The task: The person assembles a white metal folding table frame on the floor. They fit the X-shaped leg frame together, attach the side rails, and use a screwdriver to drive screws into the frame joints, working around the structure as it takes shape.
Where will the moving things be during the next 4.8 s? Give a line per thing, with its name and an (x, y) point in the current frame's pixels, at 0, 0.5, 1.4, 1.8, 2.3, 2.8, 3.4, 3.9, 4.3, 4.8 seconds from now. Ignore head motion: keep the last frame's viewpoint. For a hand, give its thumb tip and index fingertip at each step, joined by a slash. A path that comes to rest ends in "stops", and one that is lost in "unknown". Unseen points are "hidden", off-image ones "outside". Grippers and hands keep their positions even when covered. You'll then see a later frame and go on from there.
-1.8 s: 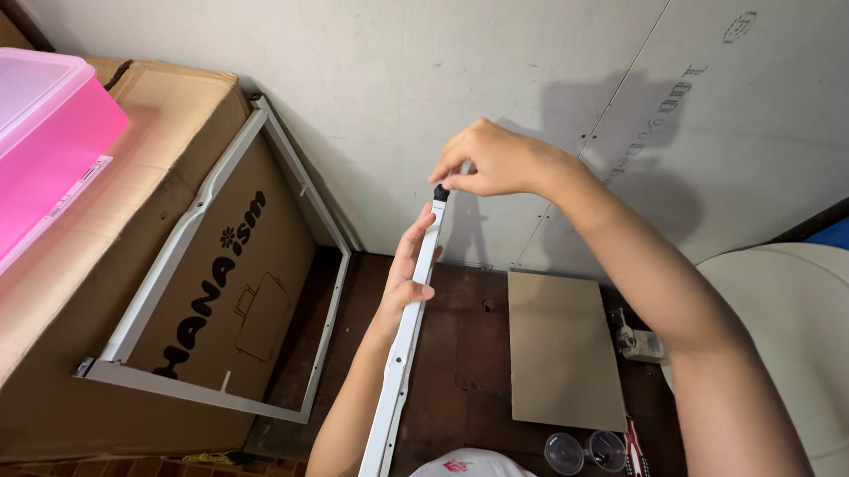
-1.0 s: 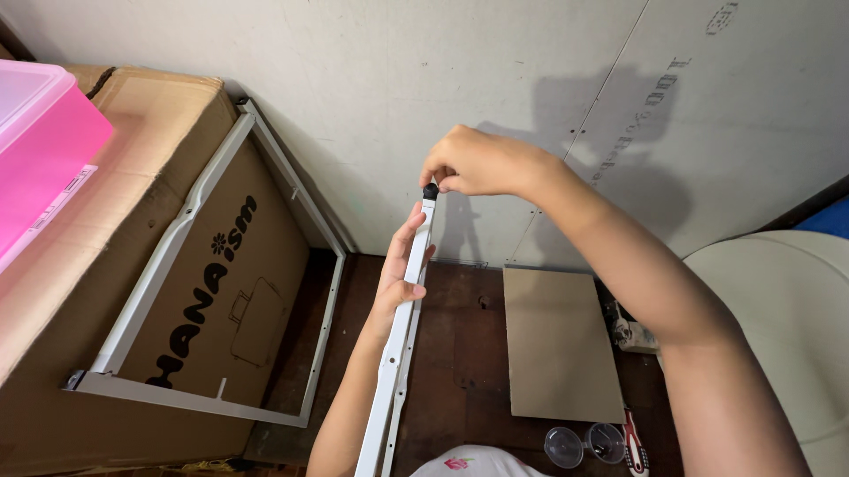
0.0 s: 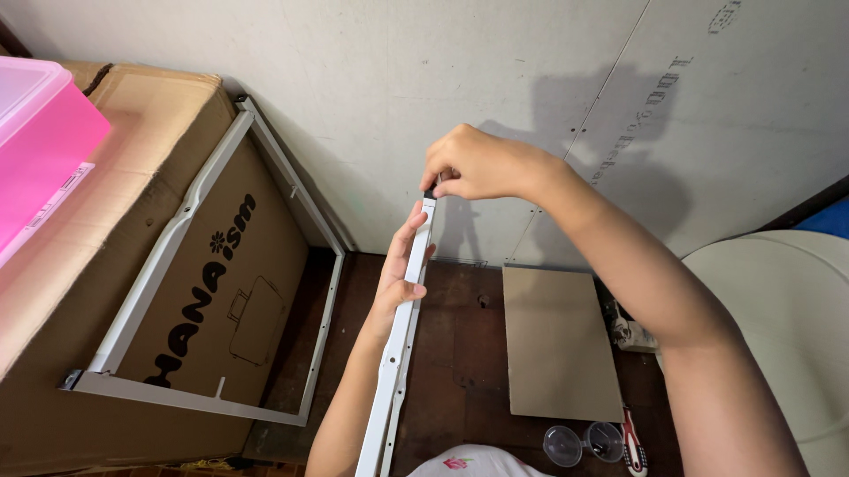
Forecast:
white rectangular metal leg frame: (394, 360) (391, 361) (389, 353) (389, 353) (394, 347) (395, 349) (394, 343) (403, 334) (406, 336) (412, 334)
black screw-in foot: (430, 191) (430, 191) (424, 191) (422, 191) hidden hidden hidden (436, 179) (443, 167) (482, 178)
left hand: (422, 293)/(425, 211) (425, 291)/(423, 211) (425, 285)/(418, 209) (421, 288)/(416, 209) (417, 290)/(420, 213) (415, 294)/(424, 215) (419, 285)/(417, 206) (421, 256)/(398, 197) outside outside
right hand: (434, 194)/(427, 190) (434, 194)/(420, 192) (415, 190)/(451, 187) (431, 190)/(445, 182) (411, 191)/(434, 168) (414, 190)/(445, 184) (413, 178)/(445, 194) (441, 242)/(443, 200) (440, 221)/(439, 204) (461, 219)/(457, 205)

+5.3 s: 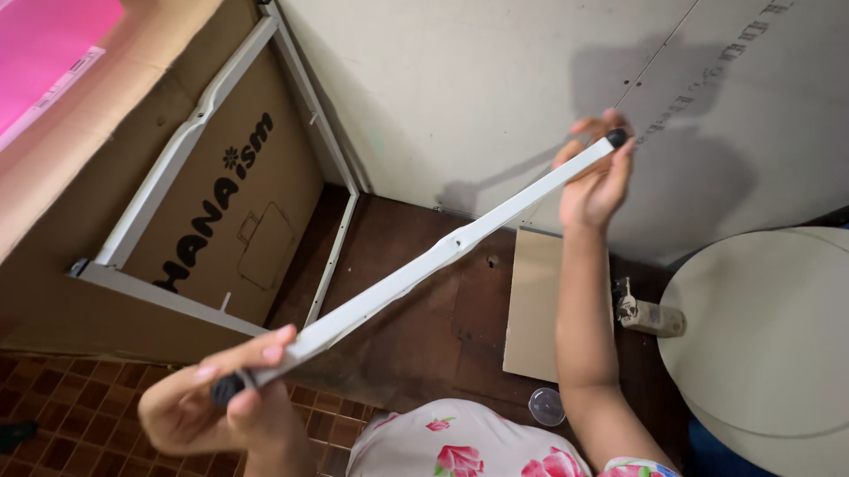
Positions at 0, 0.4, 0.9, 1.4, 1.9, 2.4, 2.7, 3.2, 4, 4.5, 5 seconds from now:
white rectangular metal leg frame: (432, 261) (486, 217) (534, 171) (623, 187) (647, 193) (638, 184) (634, 165) stops
white rectangular metal leg frame: (255, 186) (255, 186) (255, 186) (255, 186) (255, 186) (255, 186) (255, 186) (255, 186) (289, 206) (386, 233) (442, 250)
black screw-in foot: (616, 136) (710, 151) (761, 128) outside hidden hidden hidden hidden hidden hidden hidden
left hand: (242, 398)/(216, 365) (260, 221)/(272, 191) (419, 46)/(415, 44) (548, 58)/(537, 56) (585, 67)/(571, 59) (509, 165)/(505, 139) (369, 302)/(367, 295) (220, 304)/(183, 294) (294, 369)/(314, 358) (423, 399)/(430, 377) (467, 398)/(463, 374)
right hand: (632, 145)/(608, 122) (729, 167)/(711, 151) (780, 139)/(769, 128) outside outside (845, 173)/(848, 170) (687, 265)/(718, 258) (497, 296)/(501, 275) (523, 345)/(526, 330) (621, 357)/(618, 348) (598, 397)/(597, 394)

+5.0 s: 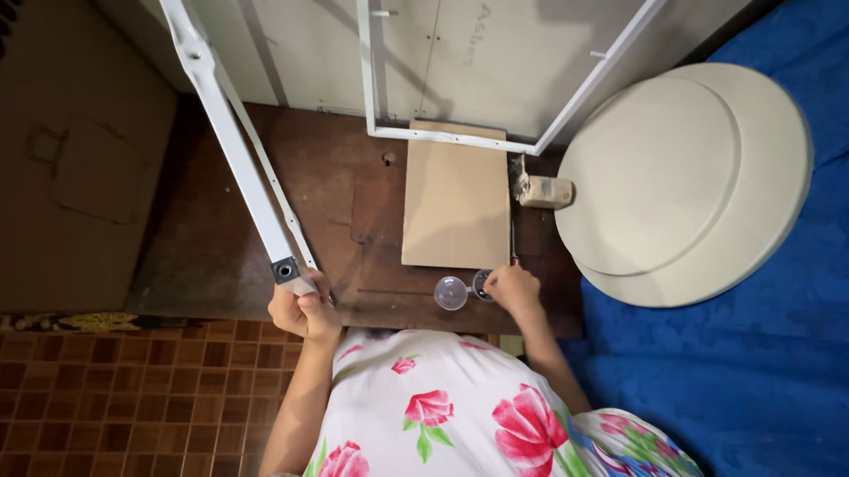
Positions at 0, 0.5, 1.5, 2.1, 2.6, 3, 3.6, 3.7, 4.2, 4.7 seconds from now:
white rectangular metal leg frame: (241, 146) (262, 153) (269, 144) (250, 120) (242, 112) (240, 113) (229, 108) (230, 109) (229, 100) (229, 108)
black screw-in foot: (483, 290) hidden hidden (274, 308) (256, 302) (241, 297) hidden hidden hidden (200, 342)
left hand: (301, 301)/(315, 281) (308, 297)/(317, 275) (318, 293)/(327, 269) (317, 287)/(322, 262) (318, 283)/(323, 259) (318, 283)/(322, 257) (307, 288)/(316, 261) stops
right hand: (488, 287)/(488, 285) (487, 286)/(485, 284) (460, 250)/(460, 243) (324, 280)/(303, 277) (304, 276)/(283, 287) (282, 298)/(280, 272) (285, 285)/(242, 314) (282, 287)/(270, 287) (270, 311)/(257, 303) (255, 314)/(246, 300)

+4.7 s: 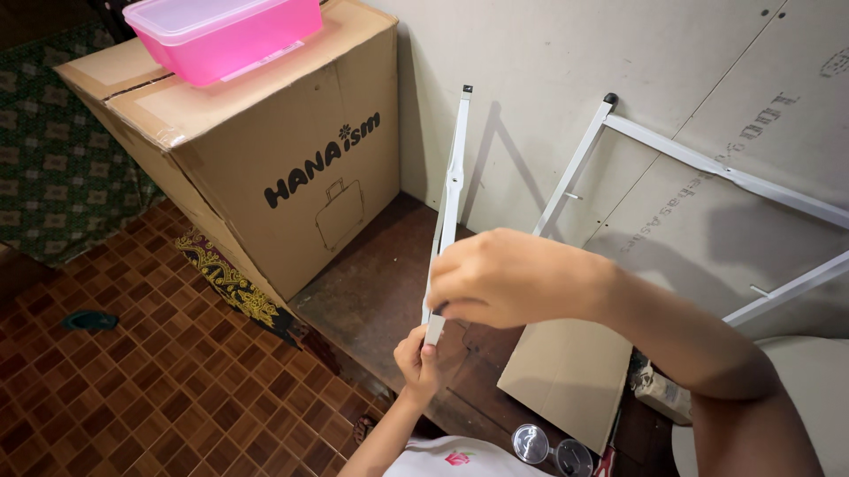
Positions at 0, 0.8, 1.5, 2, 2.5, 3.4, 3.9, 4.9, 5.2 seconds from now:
right hand: (450, 317)/(447, 308) (459, 314)/(452, 312) (455, 313)/(459, 309) (444, 320)/(449, 309) (449, 316)/(437, 314) (435, 311)/(462, 293) (440, 317)/(452, 297) (409, 315)/(453, 293) (396, 305)/(449, 298)

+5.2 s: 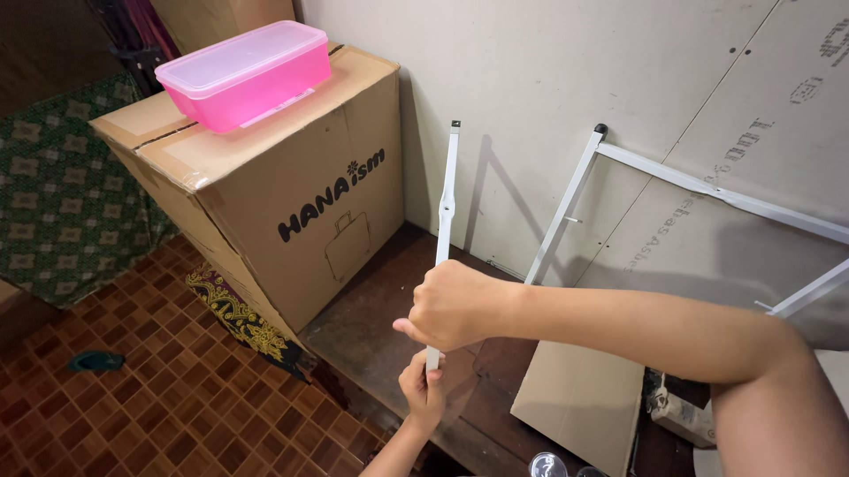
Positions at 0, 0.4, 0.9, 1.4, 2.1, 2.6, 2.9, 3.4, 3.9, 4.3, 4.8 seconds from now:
white rectangular metal leg frame: (443, 238) (428, 264) (428, 262) (441, 271) (445, 253) (452, 252) (459, 232) (463, 229) (426, 275) (422, 277) (445, 278)
black screw-in foot: hidden (403, 320) (413, 320) hidden hidden (455, 324) (460, 330) (460, 352) (374, 436) (355, 459) (398, 462)
left hand: (437, 367)/(440, 354) (413, 367)/(426, 353) (421, 322)/(403, 307) (445, 317)/(427, 319) (450, 315)/(428, 317) (463, 240)/(450, 234) (463, 149)/(453, 127) (469, 140)/(472, 141) (451, 155)/(458, 155) (439, 158)/(442, 172) (465, 156)/(471, 151)
right hand: (402, 332)/(452, 324) (411, 290)/(412, 280) (423, 285)/(412, 283) (439, 286)/(431, 287) (447, 284)/(435, 286) (464, 281)/(444, 284) (471, 282)/(451, 288) (483, 286)/(453, 278) (600, 453)/(602, 446) outside outside

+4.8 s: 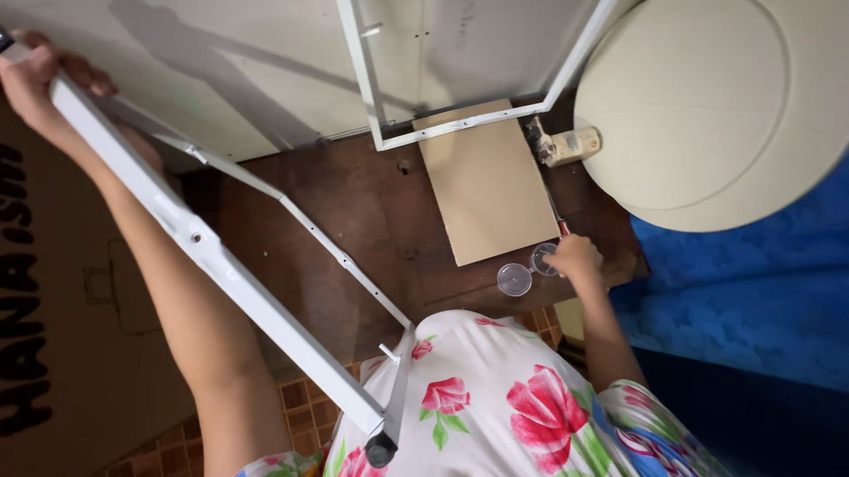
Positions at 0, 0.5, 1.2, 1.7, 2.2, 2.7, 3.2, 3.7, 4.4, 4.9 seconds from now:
white rectangular metal leg frame: (252, 245) (268, 267) (234, 249) (234, 241) (242, 235) (243, 234) (241, 236) (239, 230) (96, 315) (107, 308)
black screw-in foot: (379, 450) (414, 441) hidden hidden hidden hidden hidden hidden hidden hidden
black screw-in foot: (547, 261) (496, 224) outside outside outside outside outside outside outside outside
left hand: (41, 60)/(40, 37) (42, 67)/(49, 59) outside/(26, 57) (8, 57)/(39, 59) (19, 53)/(48, 53) (20, 52)/(49, 54) (12, 50)/(43, 49) (2, 42)/(35, 37) outside outside
right hand: (547, 261)/(558, 257) (498, 232)/(499, 221) outside outside outside outside outside outside (189, 450)/(249, 372) (194, 436)/(251, 366)

